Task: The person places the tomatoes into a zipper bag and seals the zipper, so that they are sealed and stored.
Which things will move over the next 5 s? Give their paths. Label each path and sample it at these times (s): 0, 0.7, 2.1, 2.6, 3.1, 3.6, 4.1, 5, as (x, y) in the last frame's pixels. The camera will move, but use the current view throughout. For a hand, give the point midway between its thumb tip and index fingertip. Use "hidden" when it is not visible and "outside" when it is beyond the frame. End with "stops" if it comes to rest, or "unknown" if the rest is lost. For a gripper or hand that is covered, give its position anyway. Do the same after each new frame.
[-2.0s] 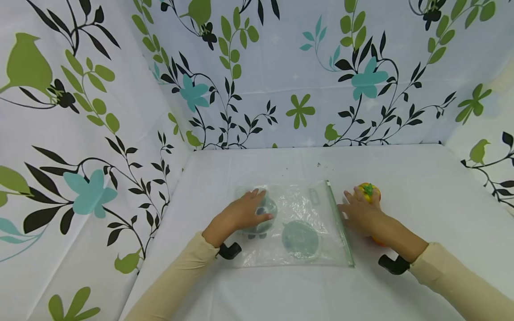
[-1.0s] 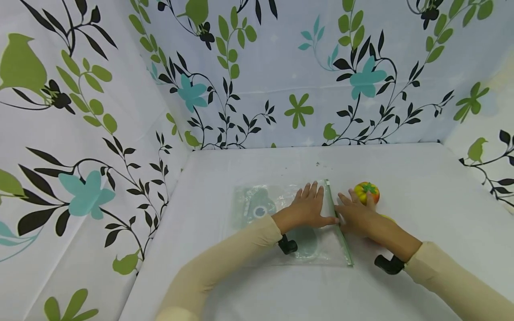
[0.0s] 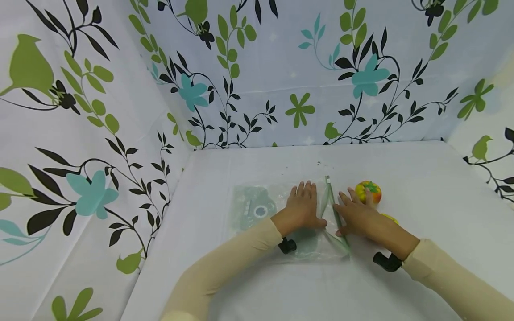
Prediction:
red and yellow tomato: (368, 193) (368, 193) (368, 193) (368, 193) (368, 193) (368, 193) (366, 193) (347, 197)
left hand: (316, 202) (294, 200) (284, 202) stops
right hand: (329, 221) (331, 220) (332, 209) (361, 189) (369, 194) (368, 194) (365, 194) (347, 197)

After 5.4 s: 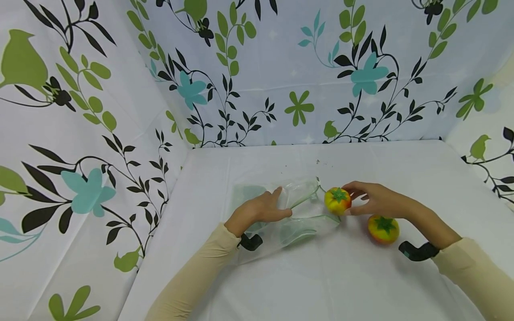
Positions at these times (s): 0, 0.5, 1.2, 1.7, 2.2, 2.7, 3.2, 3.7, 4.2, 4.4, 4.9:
red and yellow tomato: (338, 201) (329, 207) (324, 204) (316, 206) (310, 207) (307, 204) (301, 198) (294, 193) stops
right hand: (338, 200) (329, 207) (325, 204) (320, 205) (318, 207) (314, 214) (308, 212) (307, 207) (308, 207) (314, 205) (345, 196)

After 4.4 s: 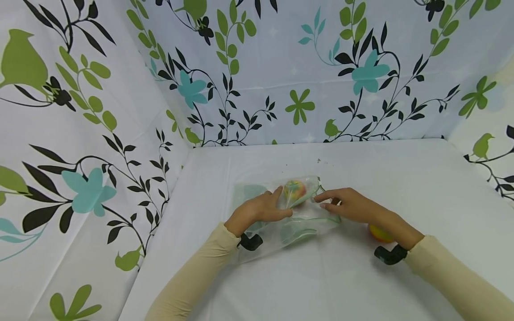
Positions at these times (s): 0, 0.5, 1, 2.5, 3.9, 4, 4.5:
mostly yellow tomato: (383, 228) (383, 228) (383, 228) (379, 225) (332, 204) (330, 205) (322, 212)
right hand: (314, 204) (346, 195) (378, 210) (378, 225) (331, 207) (330, 208) (323, 213)

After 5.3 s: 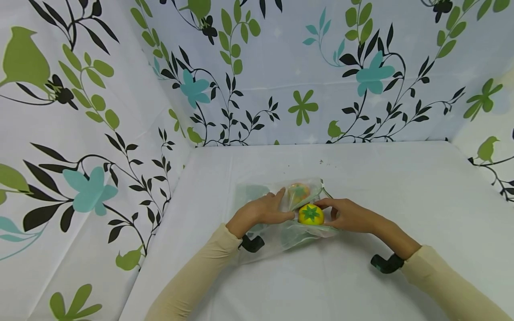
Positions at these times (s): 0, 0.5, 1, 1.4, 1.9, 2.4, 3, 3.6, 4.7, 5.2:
clear zipper bag with green print: (287, 219) (287, 219) (288, 219) (286, 221) (285, 223) (283, 228) (282, 237) (288, 239) (298, 235) (303, 241)
red and yellow tomato: (299, 194) (299, 194) (299, 194) (299, 194) (299, 194) (296, 196) (284, 206) (283, 211) (280, 211) (282, 218)
mostly yellow tomato: (311, 216) (310, 216) (313, 218) (313, 218) (313, 218) (315, 216) (314, 207) stops
left hand: (285, 200) (286, 200) (288, 197) (297, 178) (314, 179) (306, 180) (282, 179) (276, 181) (262, 181) (257, 189)
right hand: (313, 215) (313, 216) (328, 216) (335, 242) (327, 251) (332, 244) (342, 227) (343, 214) (349, 200) (352, 195)

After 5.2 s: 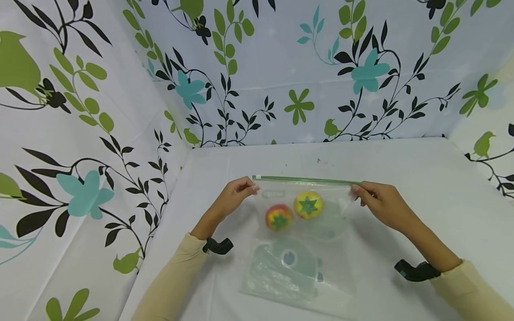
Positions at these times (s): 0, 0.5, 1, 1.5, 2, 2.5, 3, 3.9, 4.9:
left hand: (253, 189) (253, 193) (253, 184) (248, 182) (249, 182) (252, 182) (253, 182) (251, 182) (245, 181)
right hand: (348, 194) (344, 191) (339, 190) (333, 183) (332, 182) (300, 183) (257, 180) (259, 181) (302, 179)

